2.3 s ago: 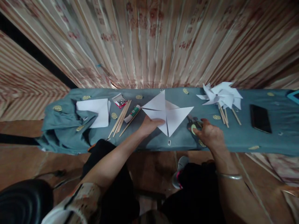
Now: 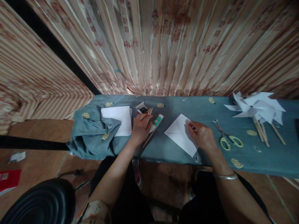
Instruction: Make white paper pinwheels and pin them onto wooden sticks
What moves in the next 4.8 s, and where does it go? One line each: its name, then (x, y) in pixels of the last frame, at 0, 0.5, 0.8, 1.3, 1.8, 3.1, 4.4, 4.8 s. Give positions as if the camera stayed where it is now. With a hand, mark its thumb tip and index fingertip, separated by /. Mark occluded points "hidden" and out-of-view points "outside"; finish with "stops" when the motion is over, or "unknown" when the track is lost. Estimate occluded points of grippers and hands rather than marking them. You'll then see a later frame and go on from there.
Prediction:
green and white glue stick: (158, 121) (158, 121) (158, 121) (158, 120) (166, 120) (207, 129) (199, 127) (198, 126)
white glue stick cap: (152, 128) (152, 128) (152, 128) (155, 127) (158, 125) hidden (152, 123) (152, 123)
left hand: (150, 122)/(153, 117) (142, 121)/(145, 120) (140, 120)/(144, 116) (156, 129)/(153, 124) (161, 126)/(159, 123) (155, 125)/(159, 117) (190, 150)/(191, 138) (190, 151)/(191, 138)
right hand: (188, 126)/(187, 124) (186, 127)/(185, 125) (186, 127)/(185, 124) (186, 127)/(185, 124) (178, 126)/(177, 124) (202, 127)/(203, 129) (191, 130)/(194, 127) (190, 129)/(193, 127)

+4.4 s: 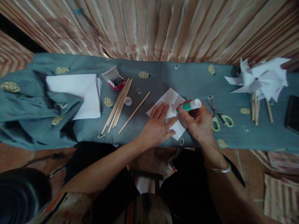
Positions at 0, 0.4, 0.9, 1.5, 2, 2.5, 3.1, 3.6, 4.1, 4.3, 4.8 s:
green and white glue stick: (189, 106) (187, 105) (185, 105) (181, 107) (183, 109) (185, 110) (187, 108) (186, 106) (184, 105) (183, 105) (181, 106)
right hand: (178, 110)/(182, 106) (177, 109)/(182, 106) (175, 109)/(179, 107) (172, 112)/(176, 109) (174, 114)/(177, 110) (176, 116)/(178, 111) (177, 113)/(180, 109) (177, 112)/(179, 107) (174, 110)/(177, 106) (174, 110)/(177, 106) (172, 111)/(176, 108)

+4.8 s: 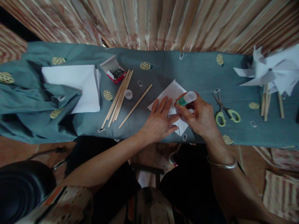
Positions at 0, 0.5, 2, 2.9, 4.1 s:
green and white glue stick: (185, 100) (186, 102) (202, 100) (180, 108) (173, 116)
white glue stick cap: (128, 94) (128, 94) (128, 94) (149, 103) (156, 113)
left hand: (176, 129)/(180, 116) (176, 129)/(181, 115) (175, 128)/(178, 107) (152, 107)/(154, 93) (158, 116)/(160, 107)
right hand: (175, 105)/(179, 101) (176, 108)/(180, 104) (205, 95)/(197, 101) (180, 110)/(179, 103) (170, 120)/(172, 112)

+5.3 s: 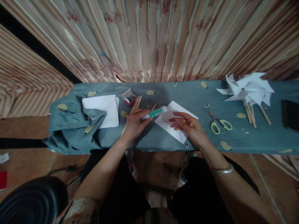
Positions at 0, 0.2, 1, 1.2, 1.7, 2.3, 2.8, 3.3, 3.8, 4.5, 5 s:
green and white glue stick: (157, 112) (145, 107) (148, 109) stops
white glue stick cap: (146, 116) (138, 112) (141, 116) stops
left hand: (152, 118)/(151, 112) (140, 113)/(140, 108) (176, 140)/(177, 133) (176, 137)/(176, 132) (176, 132)/(175, 132) (175, 131)/(177, 127) (174, 131)/(176, 130) stops
right hand: (174, 120)/(172, 115) (178, 120)/(175, 115) (194, 125)/(190, 124) (190, 132)/(183, 129) (183, 137)/(180, 130) (180, 127)/(180, 128) (180, 126)/(180, 127) (180, 126)/(179, 127) (180, 125)/(180, 127) (183, 128)/(175, 121) (179, 128)/(172, 121)

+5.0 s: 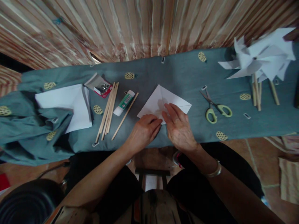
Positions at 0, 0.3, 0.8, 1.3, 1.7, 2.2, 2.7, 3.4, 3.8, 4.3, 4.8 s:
white paper square with diagonal cuts: (163, 108) (163, 108) (164, 110) (162, 112) (162, 111) (166, 114) stops
left hand: (160, 126)/(162, 122) (160, 126)/(162, 123) (160, 125)/(162, 123) (145, 116)/(154, 112) (167, 133)/(166, 129) (163, 135)/(165, 132) (164, 137)/(170, 129) (164, 135)/(169, 130) (164, 134)/(168, 129) (164, 134)/(168, 129) (164, 134)/(169, 132)
right hand: (167, 122)/(158, 113) (166, 123)/(155, 112) (180, 104)/(180, 93) (182, 114)/(181, 109) (181, 116)/(180, 110) (178, 130)/(172, 123) (172, 124)/(170, 125) (171, 124)/(171, 124) (171, 123)/(171, 125) (171, 123)/(167, 123) (170, 123)/(165, 122)

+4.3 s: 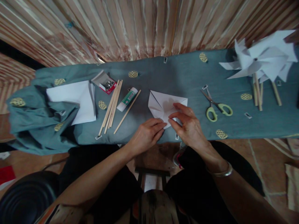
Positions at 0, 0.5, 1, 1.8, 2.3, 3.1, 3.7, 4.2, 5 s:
left hand: (164, 130)/(168, 126) (164, 130)/(169, 128) (164, 129)/(169, 128) (165, 130)/(169, 129) (167, 132)/(168, 128) (153, 122)/(158, 120) (173, 136)/(170, 130) (163, 129)/(162, 129) (166, 126)/(166, 124)
right hand: (171, 120)/(167, 120) (170, 119)/(166, 119) (170, 119)/(162, 116) (170, 125)/(161, 113) (174, 121)/(163, 114) (185, 105)/(183, 100) (190, 111)/(188, 107) (194, 117)/(182, 114) (187, 123)/(177, 119)

